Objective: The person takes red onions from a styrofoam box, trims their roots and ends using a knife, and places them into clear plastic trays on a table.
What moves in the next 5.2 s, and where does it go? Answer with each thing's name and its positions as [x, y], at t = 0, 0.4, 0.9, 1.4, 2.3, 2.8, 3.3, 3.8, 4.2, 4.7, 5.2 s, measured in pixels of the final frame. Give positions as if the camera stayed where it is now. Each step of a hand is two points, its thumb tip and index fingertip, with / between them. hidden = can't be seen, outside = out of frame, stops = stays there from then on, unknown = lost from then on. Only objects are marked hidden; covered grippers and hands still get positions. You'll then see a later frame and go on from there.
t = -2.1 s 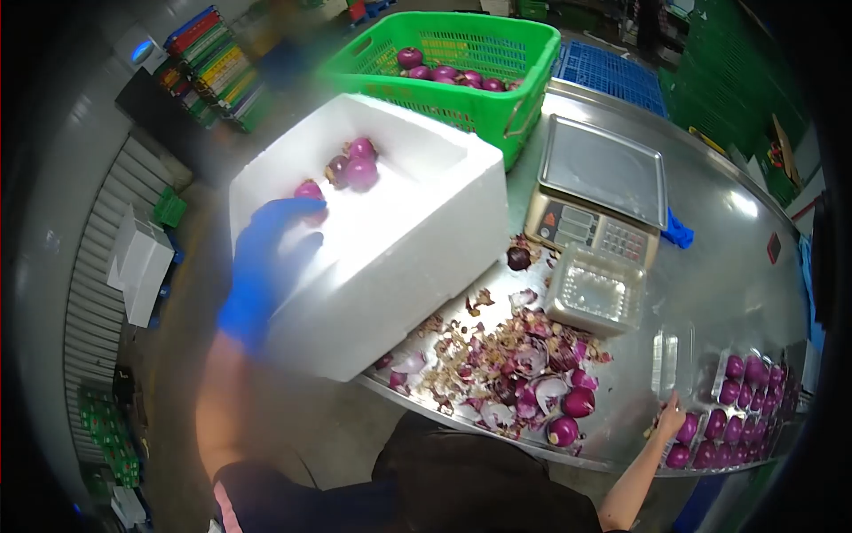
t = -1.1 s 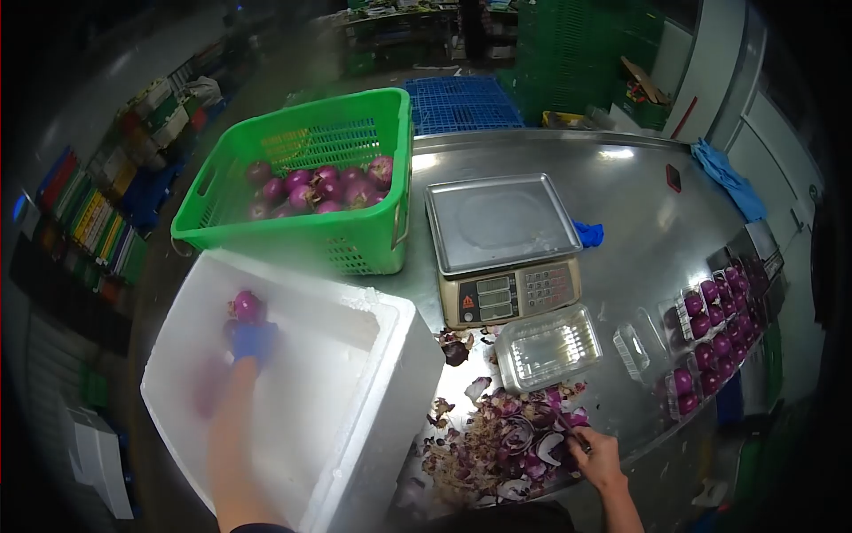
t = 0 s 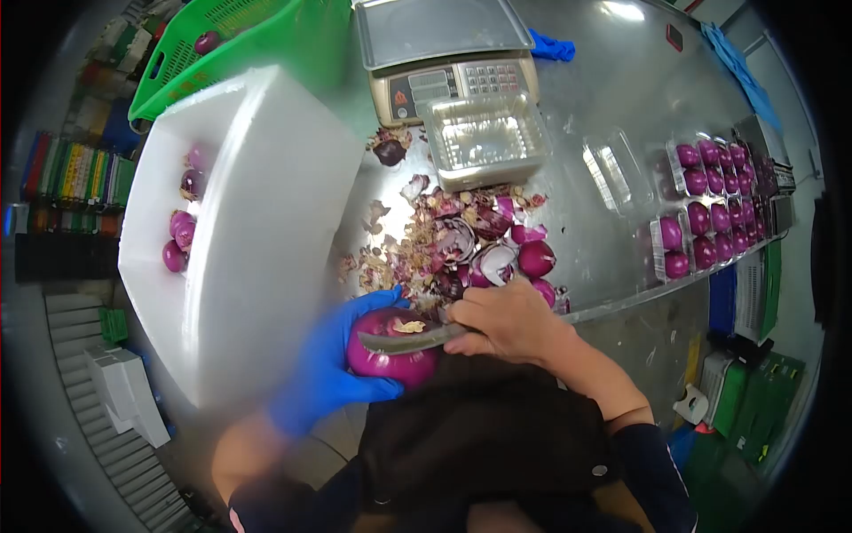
curved knife: [415, 340] [421, 356] [440, 283] [416, 354] [438, 334] [494, 290] [537, 253] [568, 224] [469, 254] [443, 252] [385, 306]
bright purple onion: [391, 349] [408, 365] [380, 332] [388, 342] [410, 308] [645, 188] [632, 188] stops
purple onion with dry stem: [198, 157] [198, 157] [198, 157] [198, 157] [198, 157] [198, 157] [198, 157] [198, 157] [203, 152] [190, 148] [245, 313]
left hand: [401, 396]/[388, 297] [416, 414]/[417, 313] [349, 338]/[375, 292] [357, 335]/[399, 320] [417, 321]/[394, 281] [471, 327]/[459, 275] [208, 336]/[203, 280] [182, 160]/[172, 152] [204, 147]/[190, 139] [196, 153]/[170, 140] [215, 306]/[237, 238]
right hand: [444, 354]/[472, 322] [444, 367]/[473, 338] [453, 313]/[478, 306] [435, 364]/[470, 336] [428, 364]/[421, 284] [632, 188]/[652, 176] [637, 189]/[644, 172] [553, 222]/[556, 212] [456, 264]/[458, 260] [429, 261]/[434, 246] [385, 311]/[398, 267]

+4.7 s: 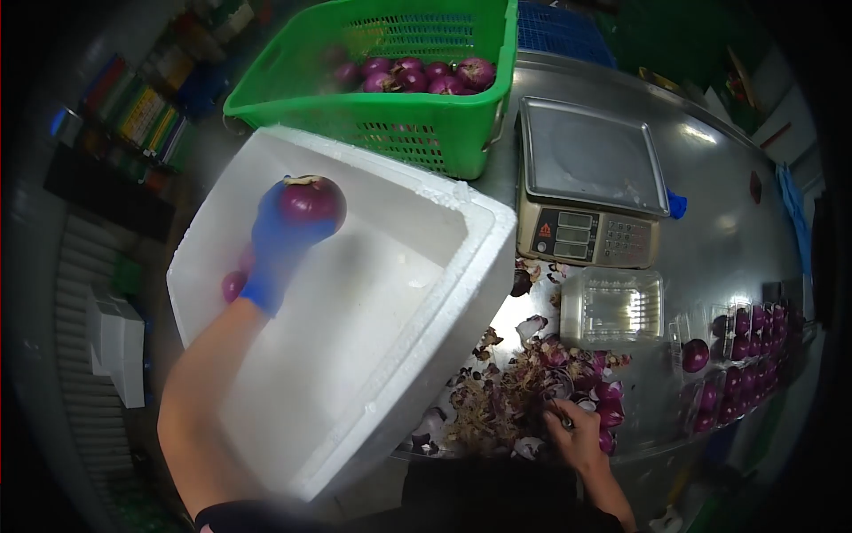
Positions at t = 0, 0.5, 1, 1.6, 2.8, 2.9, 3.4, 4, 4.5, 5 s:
curved knife: [559, 413] [548, 488] [518, 493] [546, 477] [535, 493] [521, 525] [517, 496] [527, 456] [590, 476] [675, 410]
purple onion with dry stem: [313, 207] [463, 514] [503, 503] [498, 496] [482, 463] [490, 472] [493, 480] [465, 482] [523, 473] [665, 388]
left hand: [324, 222]/[288, 183] outside/[471, 453] outside/[508, 458] [509, 525]/[504, 473] [456, 478]/[484, 438] [483, 495]/[491, 448] [490, 487]/[503, 460] [434, 480]/[492, 455] [541, 483]/[529, 436] [689, 411]/[681, 355]
right hand: [545, 418]/[552, 405] [552, 495]/[562, 457] [539, 499]/[556, 476] [532, 506]/[534, 470] [544, 510]/[567, 483] [535, 527]/[564, 499] [531, 502]/[559, 482] [537, 468]/[548, 462] [578, 485]/[586, 473] [658, 419]/[651, 423]

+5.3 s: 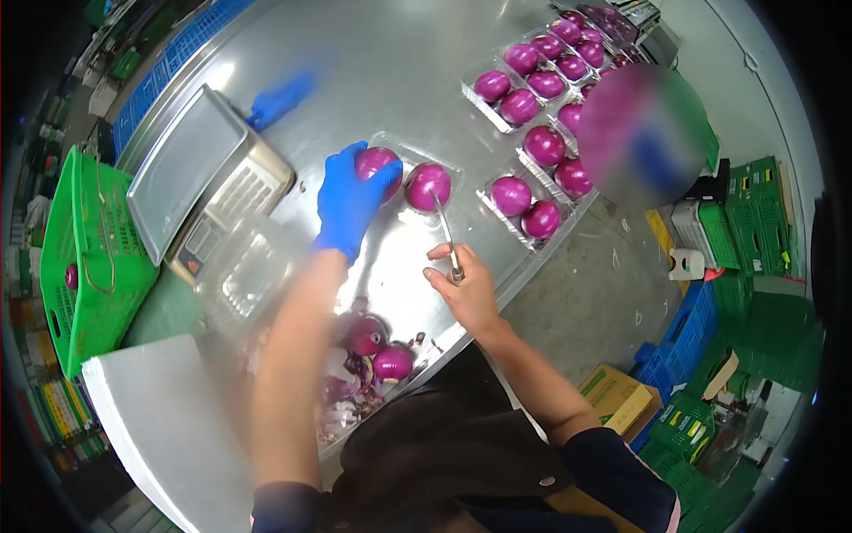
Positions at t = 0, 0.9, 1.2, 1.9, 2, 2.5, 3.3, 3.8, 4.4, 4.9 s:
curved knife: [447, 237] [457, 148] [431, 173] [353, 254] [332, 264] [238, 334] [391, 240] [268, 412] [261, 417] [207, 435]
bright purple onion: [427, 188] [462, 143] [480, 134] stops
purple onion with dry stem: [377, 173] [425, 121] [446, 108] stops
dark red onion: [133, 404] [133, 404] [133, 404] [133, 404] [133, 404] [133, 404] [133, 404] [128, 403] [111, 404] [133, 514]
clear plastic tray: [406, 179] [441, 136] [461, 125] stops
clear plastic tray: [250, 270] [250, 270] [250, 270] [250, 270] [250, 270] [235, 290] [368, 202] stops
left hand: [394, 170]/[361, 148] [402, 141]/[382, 125] [304, 262]/[293, 227] [251, 318]/[241, 306] [245, 319]/[236, 308] [245, 350]/[231, 347] [124, 476]/[114, 469] [132, 408]/[120, 394] [119, 405]/[102, 397] [124, 523]/[118, 484]
right hand: [429, 273]/[434, 260] [447, 172]/[458, 131] [459, 162]/[478, 120] [364, 288]/[361, 268] [340, 298]/[331, 275] [274, 336]/[242, 324] [383, 245]/[382, 216] [269, 424]/[268, 417] [263, 425]/[255, 413] [203, 462]/[232, 438]

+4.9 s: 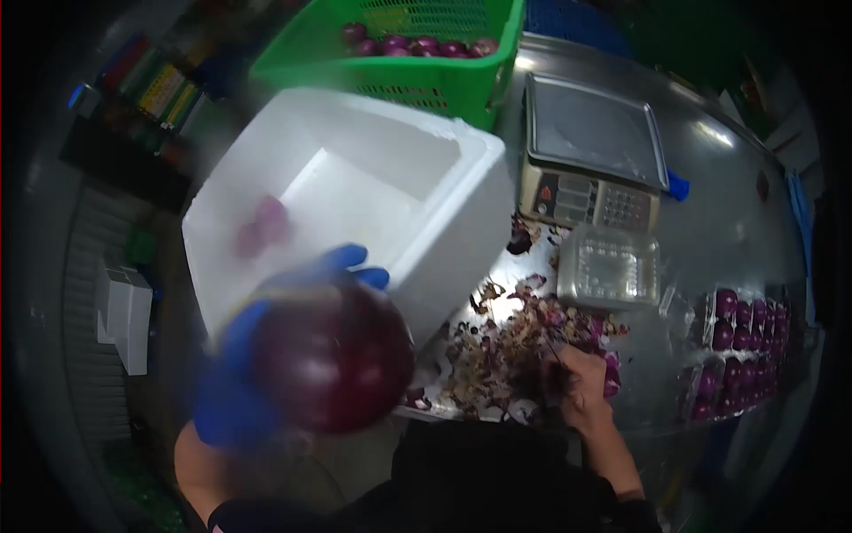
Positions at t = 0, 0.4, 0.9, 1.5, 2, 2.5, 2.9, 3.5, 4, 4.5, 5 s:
curved knife: [556, 357] [487, 454] [503, 444] [541, 442] [517, 470] [528, 445] [512, 470] [533, 421] [511, 480] [556, 451] [564, 376]
dark red onion: [333, 354] [478, 464] [496, 450] [480, 427] [511, 445] [514, 461] [520, 474] [478, 462] [488, 448] [495, 450] [472, 374]
left hand: [293, 360]/[347, 269] [471, 460]/[501, 424] [499, 485]/[495, 401] [443, 412]/[495, 405] [537, 468]/[527, 427] [526, 461]/[532, 433] [527, 463]/[548, 444] [456, 449]/[493, 436] [466, 440]/[491, 418] [477, 451]/[505, 416] [490, 398]/[469, 346]
right hand: [559, 385]/[545, 376] [507, 467]/[527, 438] [520, 455]/[548, 438] [551, 453]/[567, 437] [532, 475]/[565, 454] [539, 462]/[569, 445] [531, 476]/[559, 453] [546, 440]/[564, 428] [515, 487]/[539, 457] [533, 461]/[545, 441] [546, 398]/[554, 386]

